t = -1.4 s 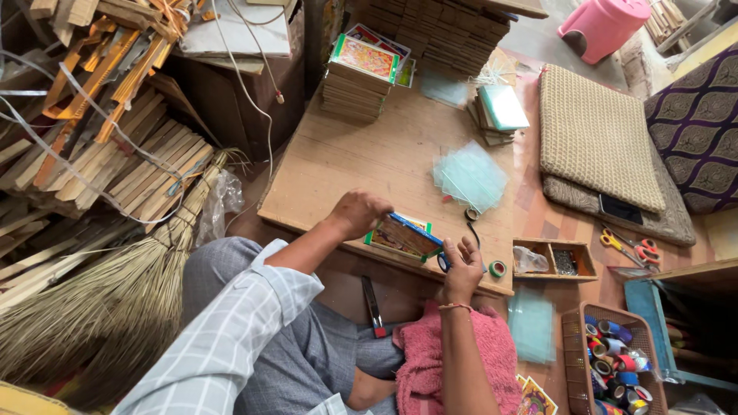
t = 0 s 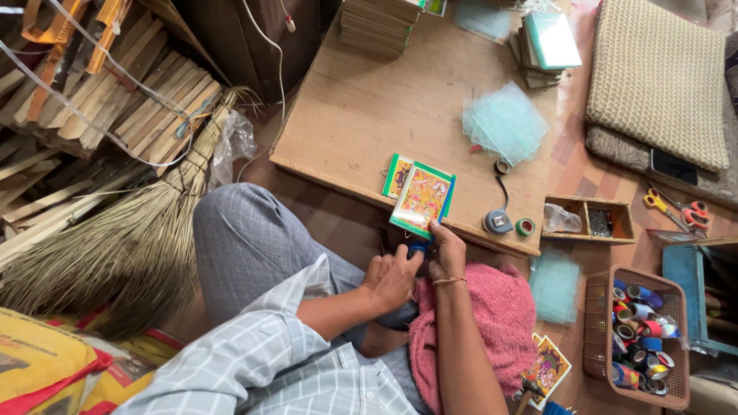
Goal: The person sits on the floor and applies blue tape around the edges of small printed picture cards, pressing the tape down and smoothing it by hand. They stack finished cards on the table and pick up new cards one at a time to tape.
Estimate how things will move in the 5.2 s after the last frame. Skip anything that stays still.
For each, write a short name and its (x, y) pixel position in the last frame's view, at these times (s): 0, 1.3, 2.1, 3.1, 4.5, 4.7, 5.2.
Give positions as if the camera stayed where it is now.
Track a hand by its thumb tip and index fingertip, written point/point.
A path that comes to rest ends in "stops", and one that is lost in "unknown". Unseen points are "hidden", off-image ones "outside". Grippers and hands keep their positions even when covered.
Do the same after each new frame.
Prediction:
picture card with blue taped edges: (422, 199) (423, 200) (424, 203) (422, 203) (444, 186) stops
blue tape roll: (416, 250) hidden hidden hidden (475, 202) stops
left hand: (411, 278)/(415, 260) (392, 231)/(389, 219) (394, 225)/(388, 221) (394, 230)/(393, 231) (456, 179)/(451, 173) (451, 171)/(445, 162) (437, 160)/(436, 162)
right hand: (433, 221)/(427, 218) (434, 245)/(442, 229) (433, 240)/(436, 237) (403, 231)/(405, 230) (467, 178)/(467, 181) stops

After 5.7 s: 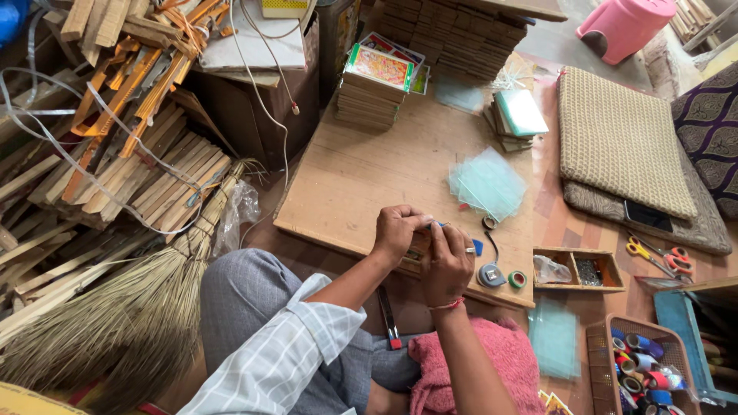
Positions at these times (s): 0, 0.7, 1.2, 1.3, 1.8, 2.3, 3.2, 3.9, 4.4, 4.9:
utility knife with red end: (389, 318) (389, 318) (431, 299) (463, 293) (456, 267) (454, 261) (441, 262) (386, 335) stops
left hand: (427, 216)/(427, 221) (429, 213)/(426, 219) (429, 213)/(429, 217) (430, 212)/(428, 217) (428, 218)/(427, 221) (429, 217)/(427, 223) (427, 218)/(427, 224) (426, 220)/(425, 226) (426, 218)/(413, 202) (432, 238)/(430, 228)
right hand: (434, 243)/(436, 223) (402, 304)/(413, 297) (431, 316)/(433, 309) (459, 309)/(466, 293) (454, 282)/(466, 263) (452, 277)/(461, 258) (438, 277)/(448, 261) (409, 307)/(413, 296) (454, 239)/(455, 230) (457, 238)/(453, 230)

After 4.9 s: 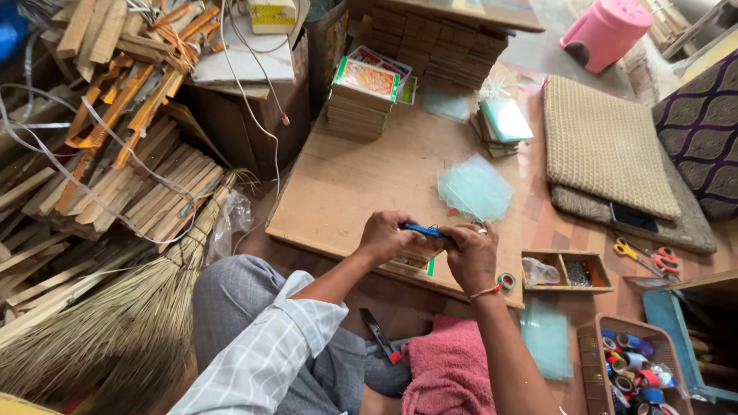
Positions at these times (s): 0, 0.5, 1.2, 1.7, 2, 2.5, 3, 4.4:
picture card with blue taped edges: (424, 240) (424, 242) (420, 244) (419, 249) (420, 245) (419, 246) (430, 241) (406, 263)
blue tape roll: (458, 249) (459, 249) (458, 248) hidden hidden hidden (457, 269) hidden
left hand: (419, 241)/(417, 232) (419, 240)/(417, 233) (414, 237)/(430, 226) (409, 238)/(423, 219) (407, 238)/(414, 221) (411, 241)/(417, 234) (419, 240)/(412, 221) (369, 277)/(356, 267)
right hand: (444, 241)/(440, 233) (404, 270)/(411, 273) (393, 277)/(403, 275) (422, 253)/(415, 245) (436, 242)/(434, 231) (439, 245)/(436, 238) (459, 245)/(460, 241) (433, 284)/(429, 285)

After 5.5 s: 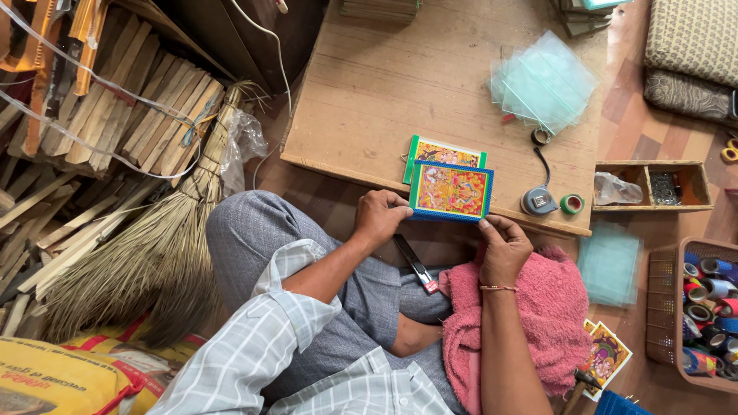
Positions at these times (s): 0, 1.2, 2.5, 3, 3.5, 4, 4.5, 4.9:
picture card with blue taped edges: (451, 191) (453, 194) (461, 174) (446, 167) (449, 166) (431, 161) (430, 163) (437, 161)
blue tape roll: hidden hidden (493, 197) (495, 192) (498, 187) (500, 182) (504, 188) (498, 179)
left hand: (410, 210)/(405, 206) (411, 215)/(410, 217) (457, 159)/(452, 158) (422, 143)/(418, 144) (425, 131)/(418, 137) (423, 134)/(416, 141) (413, 149)/(413, 145) (481, 183)/(491, 173)
right hand: (484, 222)/(489, 217) (425, 212)/(429, 212) (478, 168)/(481, 171) (481, 165)/(481, 169) (484, 163)/(496, 155) (444, 173)/(441, 146) (447, 166)/(442, 147) (513, 180)/(512, 172)

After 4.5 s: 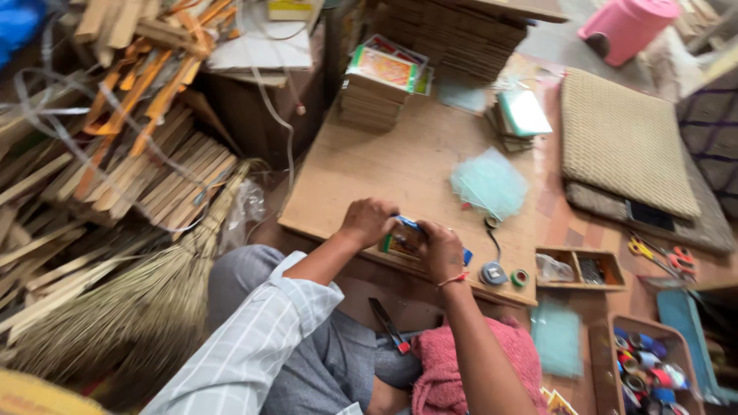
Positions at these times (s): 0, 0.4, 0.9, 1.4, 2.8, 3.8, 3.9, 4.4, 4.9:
picture card with blue taped edges: (408, 233) (412, 233) (412, 232) (420, 239) (419, 249) stops
blue tape roll: (466, 256) (463, 252) (472, 252) (456, 254) (406, 291) hidden hidden hidden hidden
left hand: (395, 221)/(395, 217) (448, 251)/(456, 244) (455, 247)/(451, 244) (393, 219)/(396, 217) (405, 304)/(401, 298) (397, 286)/(392, 277) (397, 284)/(393, 277) stops
right hand: (422, 236)/(418, 221) (473, 252)/(472, 247) (463, 243)/(469, 241) (460, 238)/(476, 227) (426, 271)/(424, 271) (437, 293)/(440, 283) (437, 292)/(440, 284) (439, 289)/(441, 287) (439, 288)/(445, 282)

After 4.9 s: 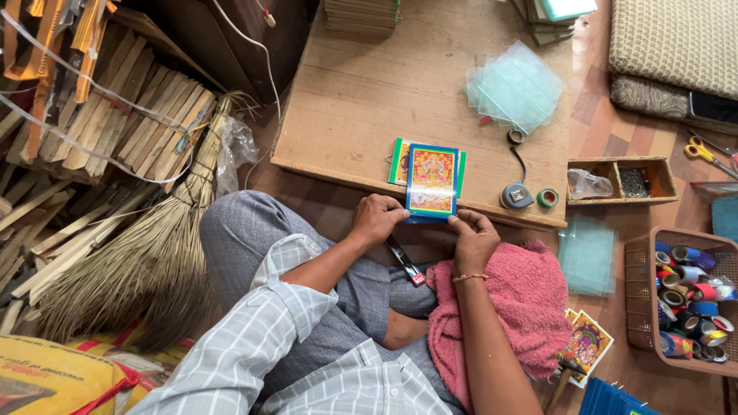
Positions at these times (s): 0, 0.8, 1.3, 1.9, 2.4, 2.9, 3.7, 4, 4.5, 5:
picture card with blue taped edges: (431, 182) (436, 176) (436, 176) (436, 176) (436, 176) (436, 176) (441, 175) (468, 155) (444, 170) (436, 166)
utility knife with red end: (405, 262) (405, 262) (441, 270) (425, 242) (425, 237) (399, 269) stops
left hand: (406, 213)/(402, 211) (415, 213)/(412, 213) (415, 211)/(413, 209) (414, 213)/(415, 208) (413, 213)/(416, 208) (372, 156)/(369, 134) (382, 150)/(374, 133) (414, 159)/(404, 129) (413, 164)/(418, 157) (424, 157)/(425, 152)
right hand: (453, 217)/(459, 211) (415, 238)/(426, 237) (431, 274)/(429, 267) (424, 266)/(429, 237) (424, 262)/(428, 232) (424, 230)/(430, 220) (429, 200)/(427, 202) (479, 188)/(490, 188) (460, 175)/(469, 168) (469, 159)/(468, 159)

